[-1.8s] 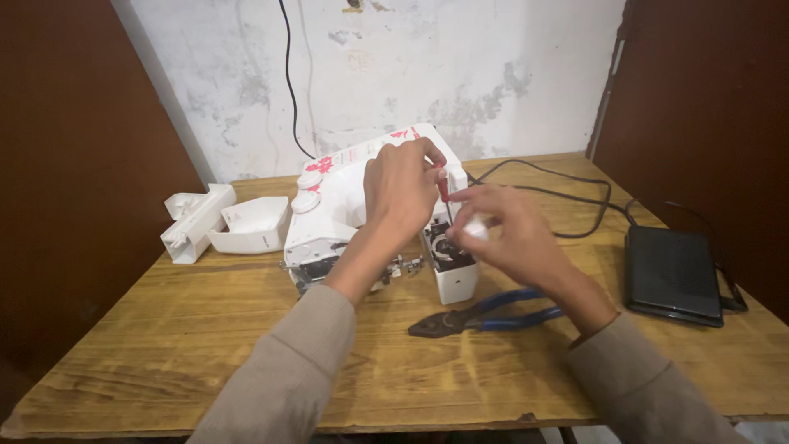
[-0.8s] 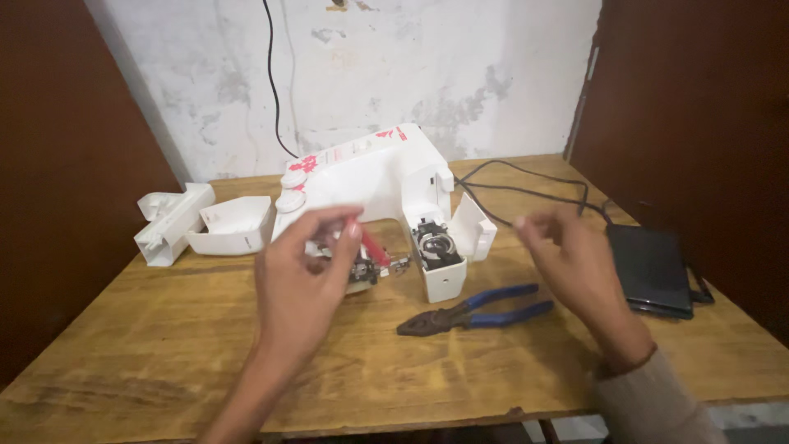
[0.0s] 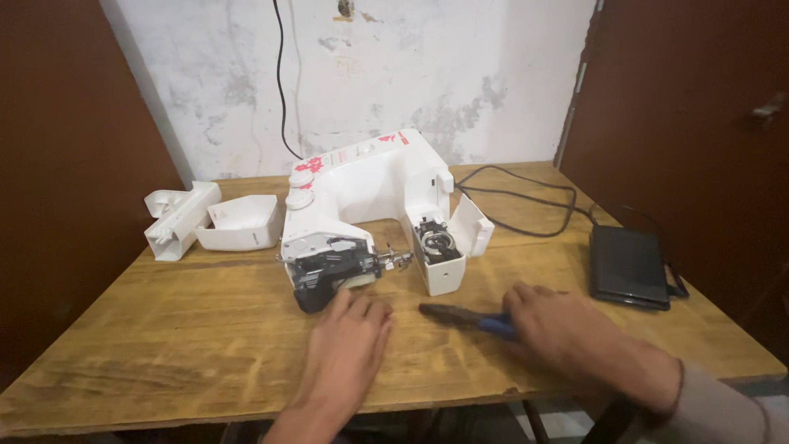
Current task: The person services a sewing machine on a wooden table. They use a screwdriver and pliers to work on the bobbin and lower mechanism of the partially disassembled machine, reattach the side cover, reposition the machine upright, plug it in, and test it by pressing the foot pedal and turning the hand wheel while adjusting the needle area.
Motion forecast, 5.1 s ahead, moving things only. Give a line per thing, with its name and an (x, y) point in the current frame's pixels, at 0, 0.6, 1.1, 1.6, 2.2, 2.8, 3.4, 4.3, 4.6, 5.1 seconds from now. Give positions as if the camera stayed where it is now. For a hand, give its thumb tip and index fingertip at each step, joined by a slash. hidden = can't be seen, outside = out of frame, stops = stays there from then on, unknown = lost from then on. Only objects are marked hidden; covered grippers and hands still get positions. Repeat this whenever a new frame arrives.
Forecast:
red-handled screwdriver: (358, 313) (334, 366) stops
blue-handled pliers: (481, 321) (509, 280) (498, 260) (487, 265) (488, 268) (484, 266) (483, 268) (486, 263) (488, 274) (454, 292)
left hand: (391, 323)/(385, 316) (435, 276)/(425, 239) (447, 262)/(438, 245) (445, 262)/(437, 250) (444, 263)/(437, 251) (444, 263)/(436, 248) (441, 264)/(437, 249) (434, 260)/(428, 233) (411, 253)/(412, 233) (401, 271)/(418, 246)
right hand: (506, 340)/(520, 318) (504, 300)/(522, 330) (506, 288)/(503, 240) (492, 293)/(493, 245) (488, 291)/(491, 246) (496, 290)/(489, 244) (492, 291)/(484, 242) (490, 294)/(503, 256) (494, 280)/(488, 310) (470, 292)/(431, 313)

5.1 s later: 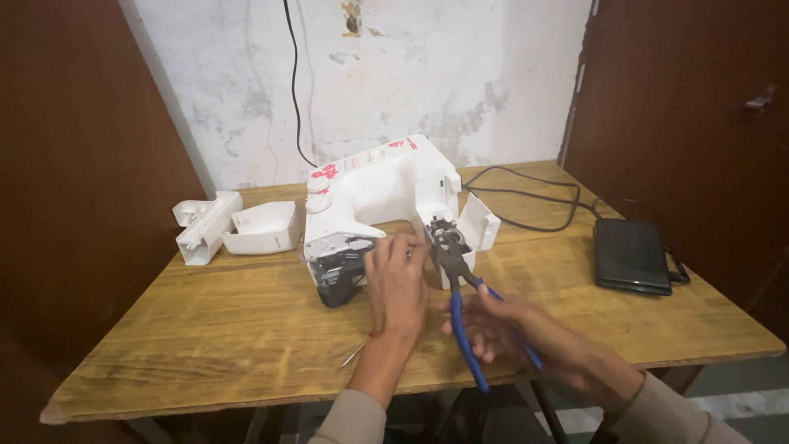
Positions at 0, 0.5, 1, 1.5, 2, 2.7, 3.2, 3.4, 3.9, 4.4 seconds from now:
blue-handled pliers: (465, 286) (460, 288) (453, 290) (446, 292) stops
right hand: (480, 286)/(444, 309) (477, 285)/(438, 313) (471, 285)/(429, 312) (464, 281)/(420, 310) (461, 280)/(421, 311) (453, 281)/(417, 310) (453, 280)/(420, 310) (452, 280)/(421, 310) (450, 290)/(412, 311) (453, 288)/(415, 312)

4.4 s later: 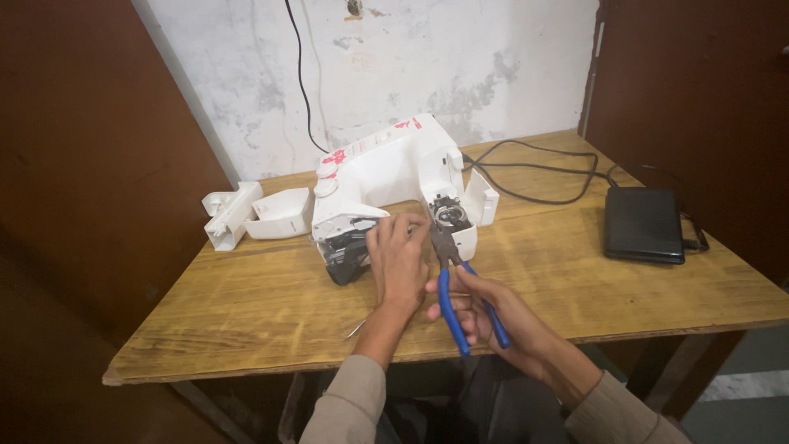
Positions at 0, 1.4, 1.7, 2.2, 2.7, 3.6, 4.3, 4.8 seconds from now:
blue-handled pliers: (452, 266) (450, 275) (451, 275) (454, 270) (487, 219) (474, 175) (440, 154) (441, 159)
left hand: (415, 253)/(428, 226) (411, 256)/(427, 229) (412, 256)/(428, 227) (412, 253)/(429, 223) (419, 257)/(431, 226) (466, 204)/(465, 173) (440, 157)/(435, 148) (436, 160)/(431, 153)
right hand: (463, 264)/(427, 289) (460, 277)/(426, 300) (459, 277)/(431, 300) (462, 277)/(433, 297) (491, 239)/(498, 244) (486, 180)/(503, 181) (452, 130)/(447, 116) (456, 142)/(450, 127)

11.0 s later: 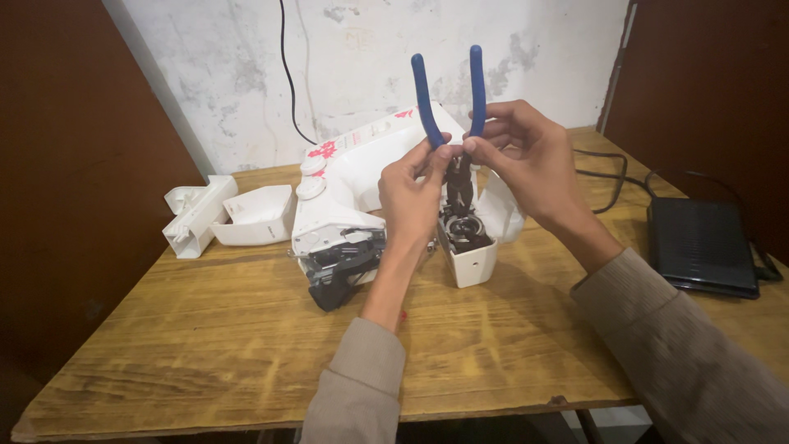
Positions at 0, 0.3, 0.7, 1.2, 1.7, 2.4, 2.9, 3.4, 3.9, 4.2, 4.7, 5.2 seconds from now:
blue-handled pliers: (456, 149) (462, 147) (456, 150) (457, 151) (461, 150) (453, 149) (452, 150) (538, 115) (562, 173) (544, 184) (537, 231) (538, 230)
left hand: (451, 146)/(448, 137) (452, 154)/(451, 142) (457, 153)/(463, 141) (456, 150)/(459, 139) (456, 154)/(453, 143) (456, 152)/(447, 139) (449, 157)/(447, 139) (451, 157)/(451, 154) (451, 164)/(450, 164) (450, 161)/(450, 163) (452, 163)/(451, 167) (459, 170)/(459, 171)
right hand: (470, 143)/(474, 117) (465, 132)/(468, 122) (478, 51)/(435, 80) (450, 50)/(422, 93) (454, 56)/(438, 87) (443, 62)/(428, 92) (459, 40)/(408, 82) outside/(547, 26) (525, 90)/(535, 140) (494, 136)/(521, 146) (486, 209)/(508, 181) (491, 201)/(511, 181)

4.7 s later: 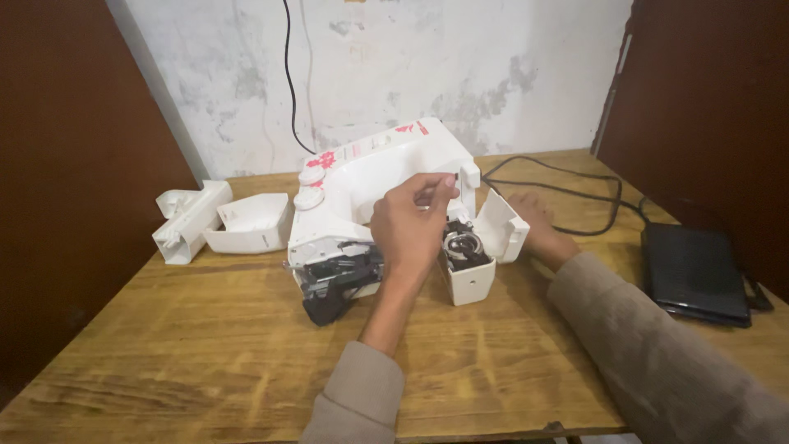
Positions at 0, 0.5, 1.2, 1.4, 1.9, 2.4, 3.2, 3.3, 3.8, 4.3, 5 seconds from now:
blue-handled pliers: (533, 250) (534, 250) (555, 263) stops
white hinged bobbin cover: (502, 227) (502, 227) (499, 230) (490, 234) (486, 223) (475, 223) (471, 230) (470, 230) (469, 232) (466, 233) (461, 235)
left hand: (450, 179)/(449, 183) (457, 187)/(457, 187) (498, 208)/(495, 197) (496, 211)/(486, 194) (477, 214)/(473, 205) (457, 195)/(441, 177) (469, 209)/(457, 188) (464, 208)/(458, 188) (458, 214)/(452, 193) (454, 217)/(448, 195) (449, 214)/(458, 189)
right hand: (481, 226)/(503, 198) (486, 218)/(506, 198) (495, 201)/(487, 197) (485, 211)/(471, 199) (488, 245)/(467, 191) (479, 253)/(458, 194) (469, 256)/(455, 195) (466, 256)/(455, 197) (462, 261)/(446, 198) (461, 264)/(445, 198) (464, 256)/(447, 197)

